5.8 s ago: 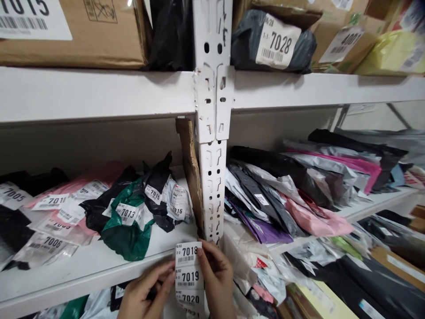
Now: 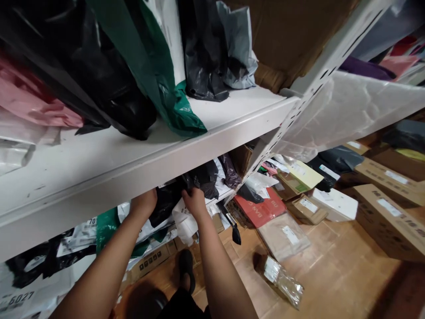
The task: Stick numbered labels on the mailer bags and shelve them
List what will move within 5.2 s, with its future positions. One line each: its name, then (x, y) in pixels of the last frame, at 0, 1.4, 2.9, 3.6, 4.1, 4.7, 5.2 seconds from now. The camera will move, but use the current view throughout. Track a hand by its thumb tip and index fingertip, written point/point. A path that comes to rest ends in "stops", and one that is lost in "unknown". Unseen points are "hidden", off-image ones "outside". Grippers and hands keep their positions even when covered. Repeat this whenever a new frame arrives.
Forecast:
strip of numbered labels: (185, 222) (171, 238) (165, 240) (150, 265) (154, 228) (158, 227) (163, 226)
black mailer bag: (166, 202) (125, 223) (125, 223) (125, 223) (152, 224) (182, 225) hidden
left hand: (156, 184)/(153, 172) (165, 220)/(166, 219) (163, 218)/(165, 223) (154, 248)/(156, 252) (155, 205)/(159, 197) (161, 196)/(162, 202) (165, 198)/(164, 199)
right hand: (183, 191)/(183, 194) (174, 213)/(176, 210) (166, 219)/(173, 219) (164, 197)/(170, 202) (166, 205)/(162, 195) (184, 197)/(177, 176) (171, 195)/(173, 195)

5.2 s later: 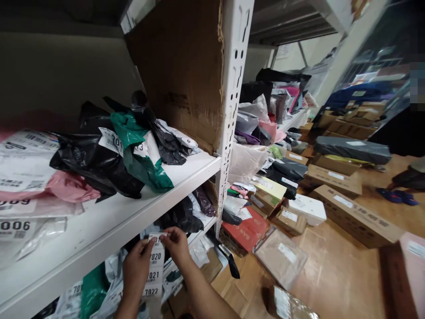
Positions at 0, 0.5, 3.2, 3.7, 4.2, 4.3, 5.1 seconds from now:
strip of numbered labels: (154, 269) (149, 266) hidden (178, 272) (179, 250) (177, 245) (168, 242)

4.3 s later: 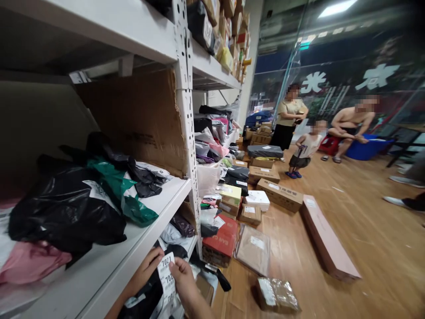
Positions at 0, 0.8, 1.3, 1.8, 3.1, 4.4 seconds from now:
strip of numbered labels: (168, 280) (157, 283) (159, 271) (166, 268) (190, 233) (195, 227)
left hand: (161, 254)/(163, 263) (161, 254)/(157, 259) (160, 253)/(157, 253) (159, 247)/(156, 247) (166, 244)/(173, 240) (168, 238)/(167, 247)
right hand: (169, 262)/(165, 267) (159, 261)/(162, 269) (163, 256)/(163, 259) (164, 251)/(164, 261) (186, 225)/(185, 230) (193, 216)/(193, 221)

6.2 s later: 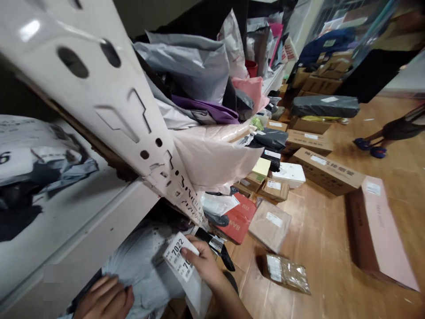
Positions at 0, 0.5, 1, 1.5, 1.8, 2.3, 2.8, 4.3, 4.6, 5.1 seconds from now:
strip of numbered labels: (185, 266) (173, 275) (162, 254) (150, 276) (144, 290) (151, 287) outside (177, 259) (169, 257) (172, 257)
light grey mailer bag: (143, 266) (120, 302) (106, 315) (106, 315) (106, 315) (106, 315) (137, 293) (149, 279) stops
left hand: (127, 287)/(129, 297) (130, 277)/(120, 302) (146, 256)/(138, 264) (141, 267)/(145, 250) (139, 269)/(132, 273) (143, 258)/(145, 260) (143, 258)/(142, 259) (165, 255)/(159, 260) (164, 245)/(163, 248) (162, 256)/(160, 239)
right hand: (180, 250)/(181, 259) (182, 259)/(171, 256) (168, 236)/(167, 248) (156, 271)/(152, 277) (151, 273)/(149, 272) (150, 268)/(159, 277) (171, 304)/(177, 301) (177, 236)/(183, 247) (170, 237)/(178, 250) (171, 237)/(178, 246)

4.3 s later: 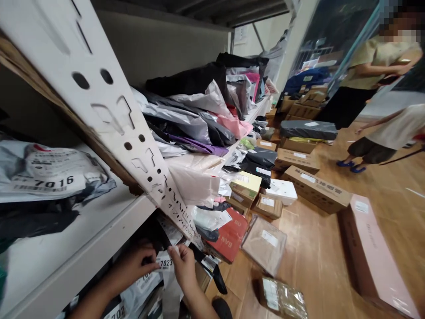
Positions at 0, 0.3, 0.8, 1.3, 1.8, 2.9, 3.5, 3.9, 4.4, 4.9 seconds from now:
light grey mailer bag: (141, 288) (141, 288) (141, 288) (141, 288) (141, 288) (141, 288) (141, 288) (125, 282) (129, 267) (135, 263)
left hand: (156, 265)/(151, 270) (157, 256)/(155, 259) (154, 268)/(153, 252) (146, 262)/(155, 256) (152, 256)/(153, 255) (147, 260)/(157, 243) unknown
right hand: (169, 247)/(174, 259) (162, 247)/(169, 261) (164, 248)/(169, 257) (164, 251)/(161, 254) (165, 248)/(164, 261) (156, 263)/(161, 241) (157, 299)/(155, 274) (142, 310)/(129, 294) (132, 296)/(128, 280) (137, 281)/(134, 270)

